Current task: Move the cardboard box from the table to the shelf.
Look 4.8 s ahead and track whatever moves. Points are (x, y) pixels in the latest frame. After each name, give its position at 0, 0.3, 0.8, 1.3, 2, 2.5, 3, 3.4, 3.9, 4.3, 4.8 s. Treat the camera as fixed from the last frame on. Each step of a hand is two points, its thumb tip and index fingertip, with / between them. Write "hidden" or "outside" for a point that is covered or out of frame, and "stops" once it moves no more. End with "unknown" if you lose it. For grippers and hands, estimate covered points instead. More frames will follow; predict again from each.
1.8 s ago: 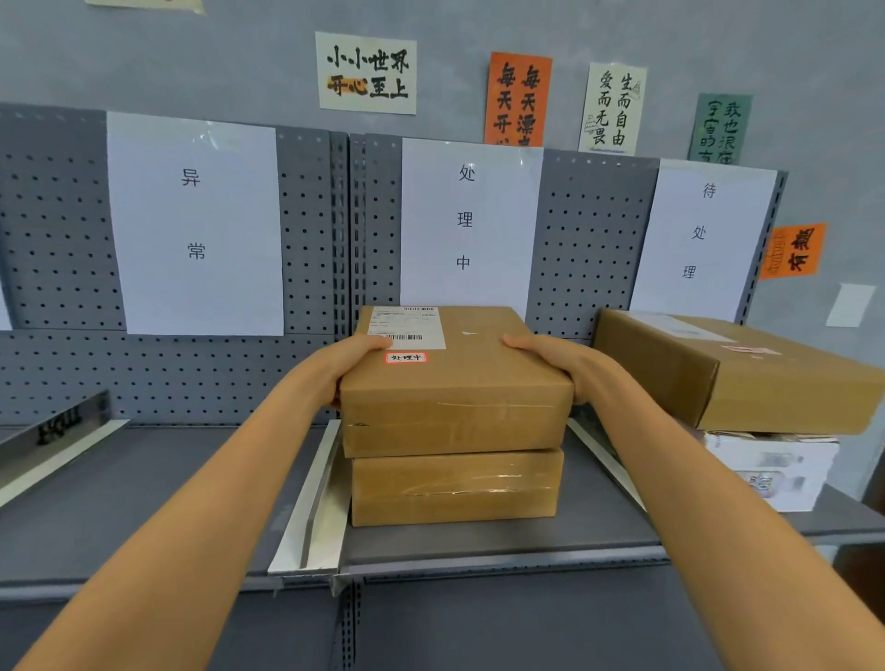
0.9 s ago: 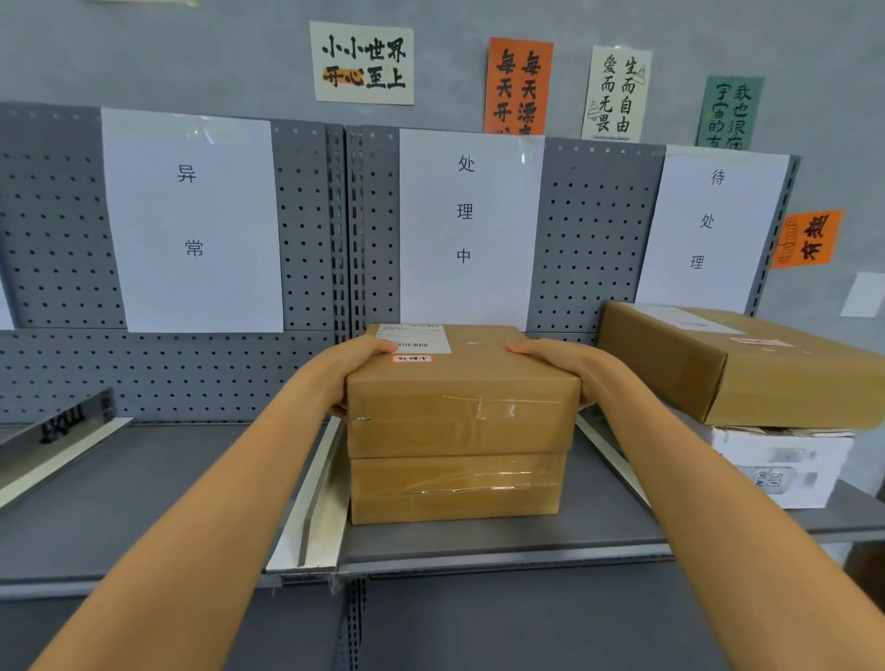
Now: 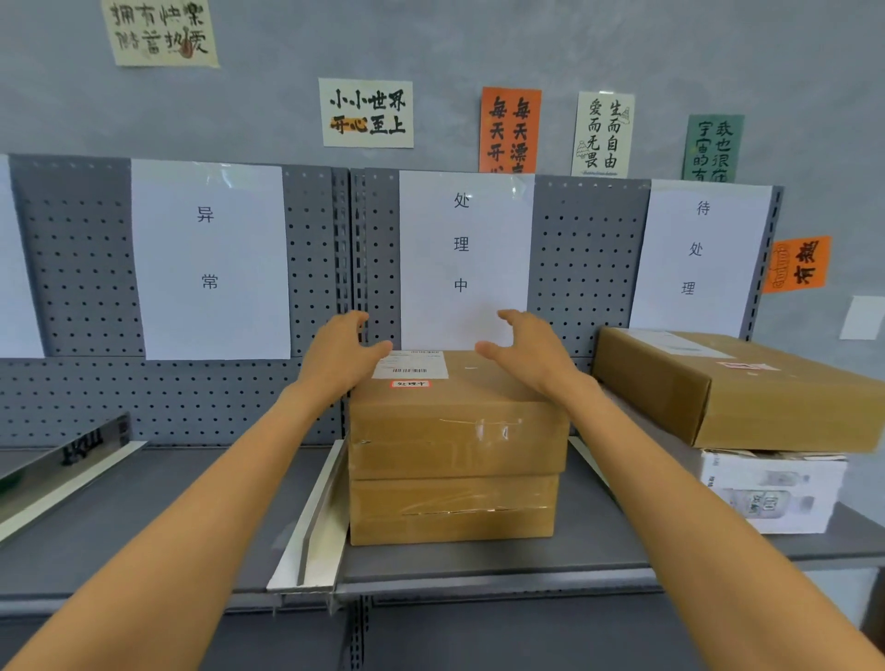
left hand: (391, 339)/(367, 308) (330, 353)/(317, 306) outside unknown
right hand: (477, 341)/(501, 307) (412, 350)/(418, 302) (42, 429)/(50, 353) outside unknown

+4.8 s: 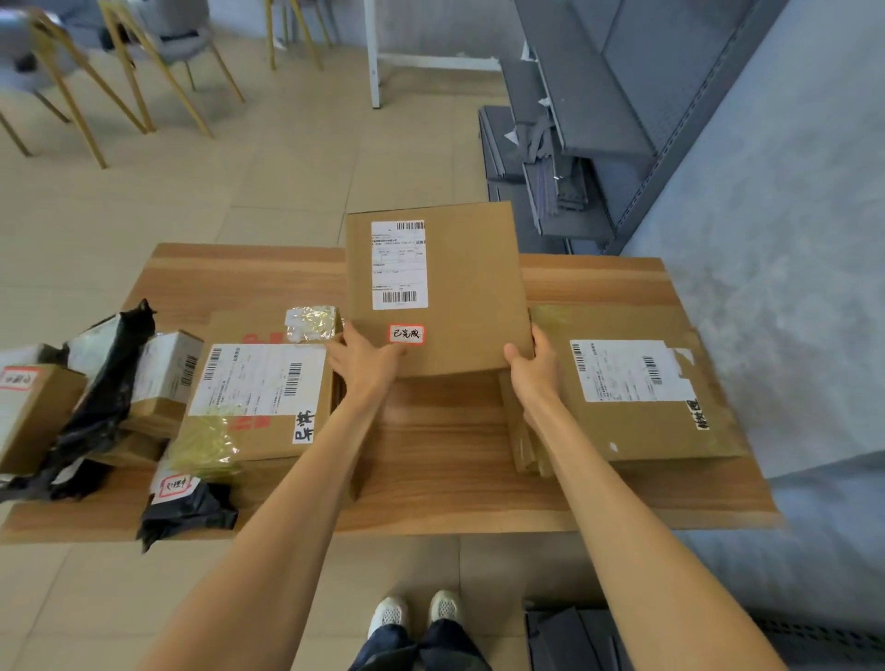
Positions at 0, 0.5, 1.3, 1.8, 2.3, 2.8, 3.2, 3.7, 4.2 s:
cardboard box with 已完成 sticker: (436, 291) (455, 222) (506, 144) (534, 187) hidden hidden hidden hidden hidden
left hand: (405, 345)/(349, 323) (391, 247)/(346, 236) (415, 189)/(380, 178) (369, 177)/(398, 177) unknown
right hand: (509, 346)/(527, 320) (546, 288)/(553, 261) (617, 176)/(620, 180) (665, 296)/(712, 267) unknown

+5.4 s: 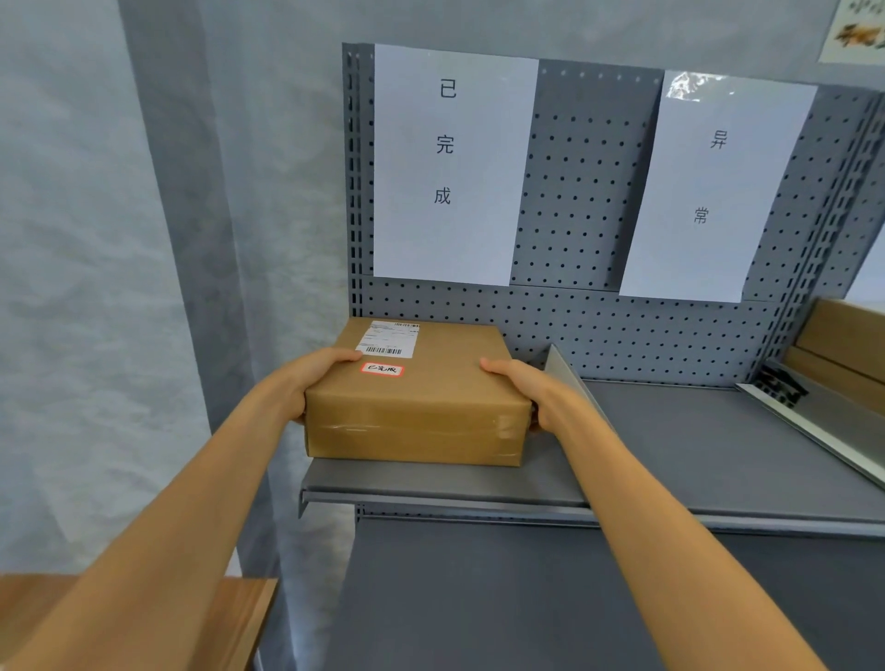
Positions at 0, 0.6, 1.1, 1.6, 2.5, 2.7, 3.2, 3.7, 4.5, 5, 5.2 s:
cardboard box with 已完成 sticker: (422, 390) (423, 391) (333, 426) stops
left hand: (367, 355)/(354, 371) (366, 354)/(355, 374) (320, 324)/(293, 286) (80, 395)/(40, 320) outside outside outside outside outside outside outside
right hand: (478, 361)/(492, 380) (480, 362)/(497, 385) (434, 327)/(457, 283) (238, 353)/(232, 281) (36, 648)/(36, 572) (58, 652)/(59, 586) (62, 654)/(107, 596) outside outside outside outside

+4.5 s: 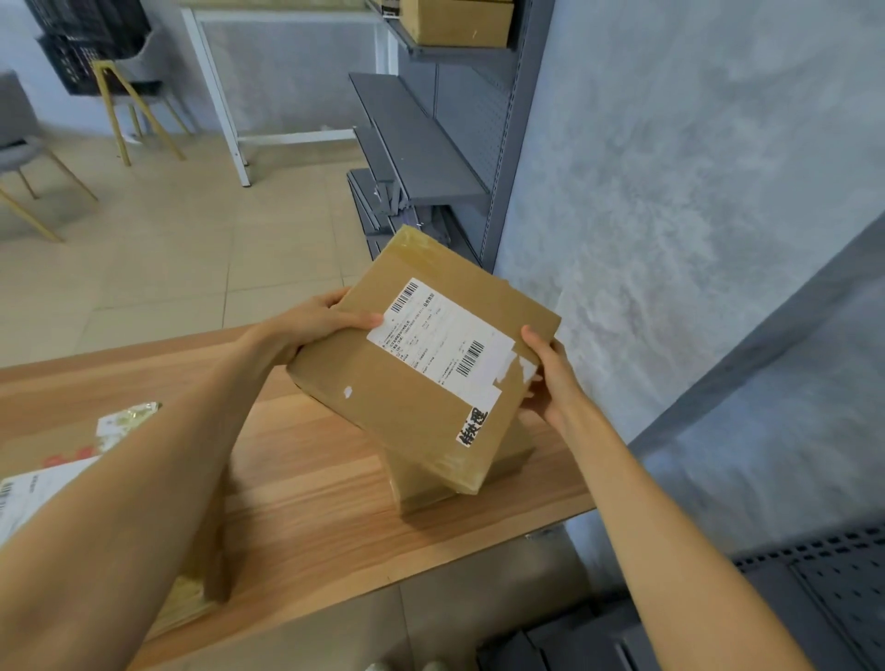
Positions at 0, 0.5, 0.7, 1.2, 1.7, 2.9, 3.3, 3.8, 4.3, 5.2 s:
cardboard box with torn label and red seal: (426, 357) (437, 302) (416, 307) (390, 302) (392, 317) (349, 331) (261, 475) hidden hidden hidden
left hand: (384, 320)/(382, 301) (338, 277)/(287, 302) (345, 284)/(338, 308) (315, 260)/(312, 278) (324, 273)/(340, 290) (254, 304)/(290, 306) (160, 383)/(229, 372) unknown
right hand: (517, 330)/(520, 337) (510, 306)/(529, 326) (489, 308)/(511, 330) (501, 288)/(484, 315) (468, 280)/(462, 292) (456, 316)/(472, 310) (415, 538)/(486, 486) unknown

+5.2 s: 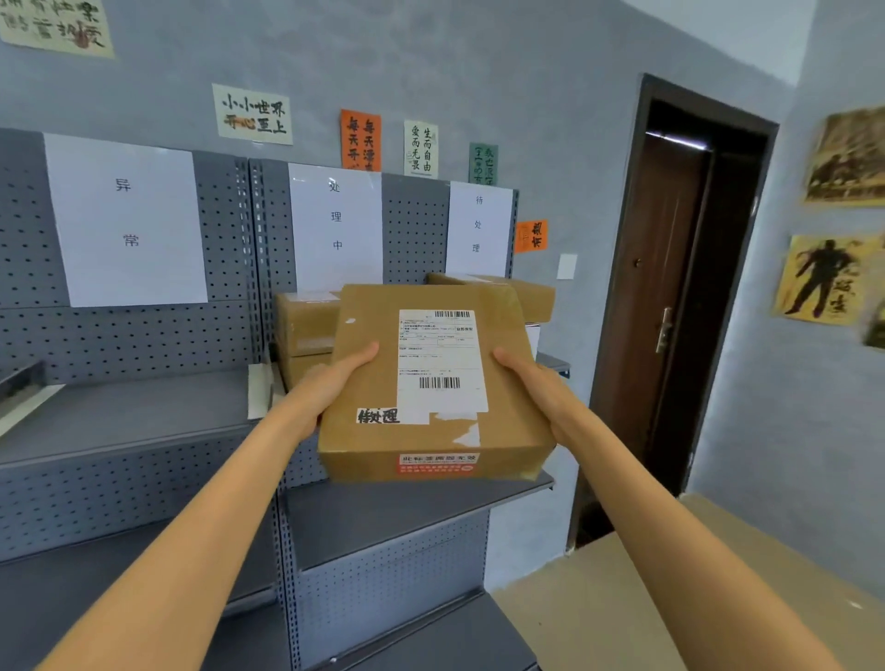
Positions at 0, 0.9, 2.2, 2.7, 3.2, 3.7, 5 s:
cardboard box with torn label and red seal: (433, 380) (511, 287) (487, 260) (487, 272) (487, 275) (476, 267) (476, 267)
left hand: (384, 345)/(380, 362) (483, 255)/(467, 275) (480, 228)/(457, 244) (476, 238)/(457, 253) (476, 241)/(457, 253) (472, 223)/(453, 214) (276, 467)/(236, 415)
right hand: (495, 349)/(495, 364) (558, 255)/(549, 271) (519, 232)/(517, 249) (516, 241)/(515, 260) (515, 245)/(517, 262) (519, 229)/(521, 220) (363, 402)/(350, 345)

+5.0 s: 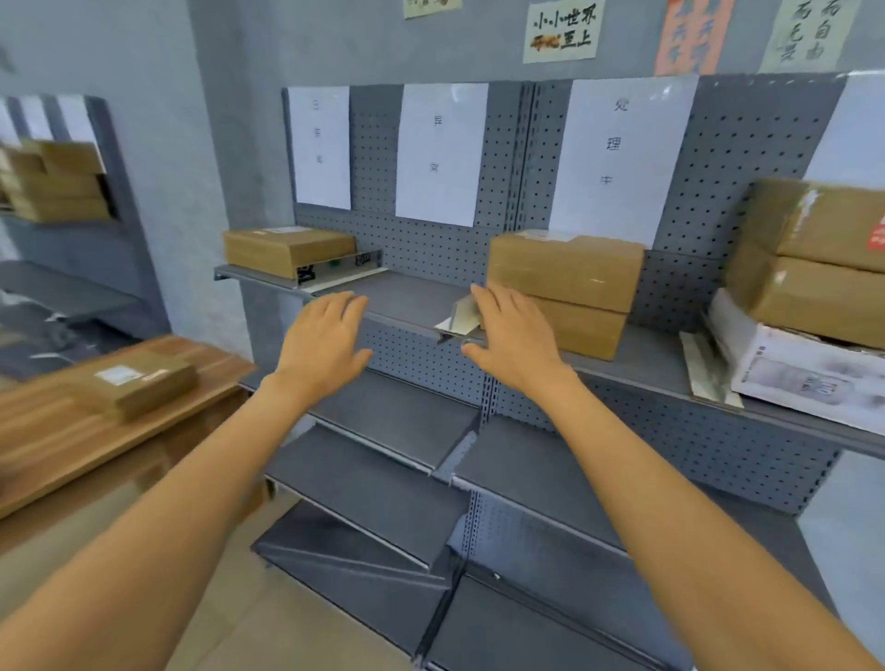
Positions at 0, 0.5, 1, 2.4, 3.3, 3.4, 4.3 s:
cardboard box with 已完成 sticker and white tab: (134, 383) (134, 383) (134, 383) (134, 383) (125, 375) (127, 377) (79, 317)
left hand: (364, 358)/(353, 304) (102, 401)/(84, 365) (42, 371)/(15, 337) (67, 369)/(50, 358) (106, 382)/(101, 385) (112, 382)/(107, 391) (47, 325)/(30, 343)
right hand: (461, 341)/(477, 280) (207, 366)/(202, 310) (157, 344)/(146, 306) (140, 345)/(142, 323) (153, 362)/(178, 365) (158, 367)/(172, 369) (114, 308)/(125, 313)

